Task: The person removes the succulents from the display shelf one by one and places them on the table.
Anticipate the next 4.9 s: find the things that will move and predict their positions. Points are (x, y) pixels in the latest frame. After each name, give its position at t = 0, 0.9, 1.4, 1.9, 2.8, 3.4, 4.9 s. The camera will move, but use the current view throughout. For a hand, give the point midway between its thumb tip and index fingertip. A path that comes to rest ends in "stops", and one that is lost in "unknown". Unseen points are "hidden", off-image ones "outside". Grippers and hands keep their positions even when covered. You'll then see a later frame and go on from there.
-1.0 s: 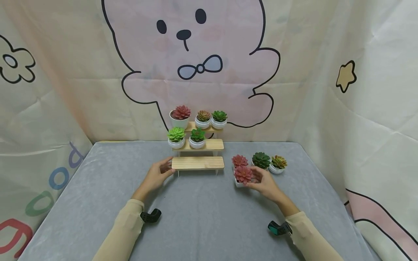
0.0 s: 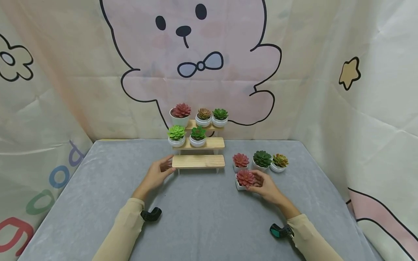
right hand: (250, 181) (251, 181) (255, 176) (251, 169) (233, 156) (219, 146) (199, 137)

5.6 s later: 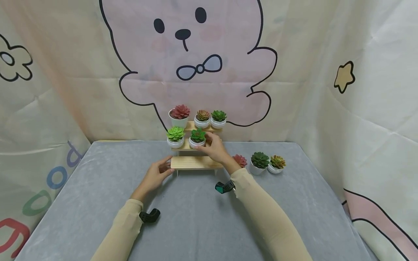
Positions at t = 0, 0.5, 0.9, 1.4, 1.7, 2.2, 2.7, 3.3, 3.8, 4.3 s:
green succulent in round white pot: (197, 138) (199, 139) (203, 142) (208, 145) (211, 147) (216, 148) (222, 151) (230, 156) (237, 160) (247, 164)
right hand: (199, 140) (200, 140) (204, 143) (209, 146) (213, 148) (217, 149) (224, 152) (232, 158) (240, 161) (251, 165)

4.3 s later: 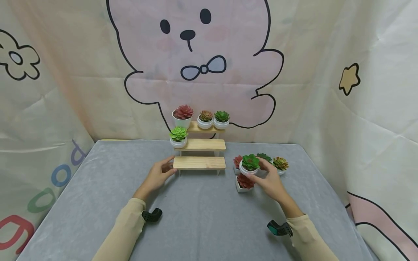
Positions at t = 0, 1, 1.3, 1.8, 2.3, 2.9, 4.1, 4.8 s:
green succulent in round white pot: (250, 165) (267, 176) (269, 181) stops
right hand: (253, 166) (272, 177) (274, 184) (272, 185) (272, 186) (277, 183) (259, 163) (233, 160)

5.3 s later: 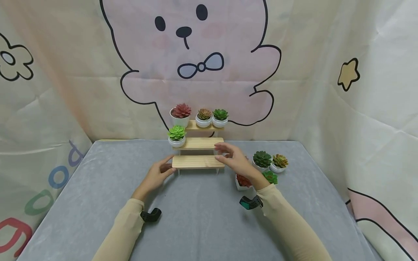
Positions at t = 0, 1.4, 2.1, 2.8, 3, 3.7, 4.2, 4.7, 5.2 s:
lime green succulent in round white pot: (177, 136) (177, 136) (176, 136) (176, 136) (176, 137) (179, 137) (184, 139) (187, 143) (192, 148)
right hand: (218, 151) (189, 140) (183, 139) (179, 139) (179, 140) (182, 140) (187, 141) (190, 146) (196, 151)

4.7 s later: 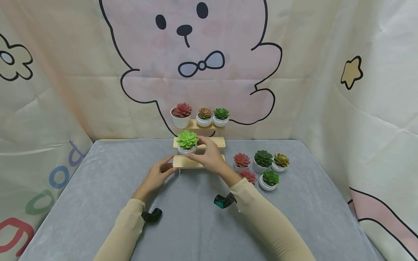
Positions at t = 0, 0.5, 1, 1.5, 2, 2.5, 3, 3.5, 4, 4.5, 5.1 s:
lime green succulent in round white pot: (187, 142) (193, 148) (201, 152) (212, 156) (224, 159) (238, 160) (252, 162) (264, 162) (275, 164) (286, 169) (293, 178)
right hand: (191, 146) (196, 151) (206, 155) (215, 158) (227, 161) (241, 163) (255, 165) (268, 167) (278, 168) (289, 172) (297, 180)

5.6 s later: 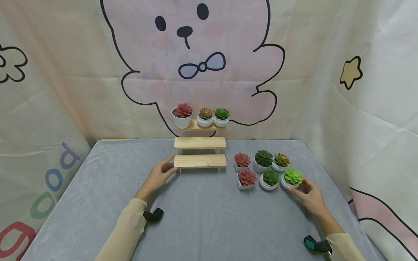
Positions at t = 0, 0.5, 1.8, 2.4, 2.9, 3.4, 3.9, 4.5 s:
right hand: (296, 181) (296, 182) (307, 176) (294, 156) (272, 149) (254, 141) (245, 134) (233, 124)

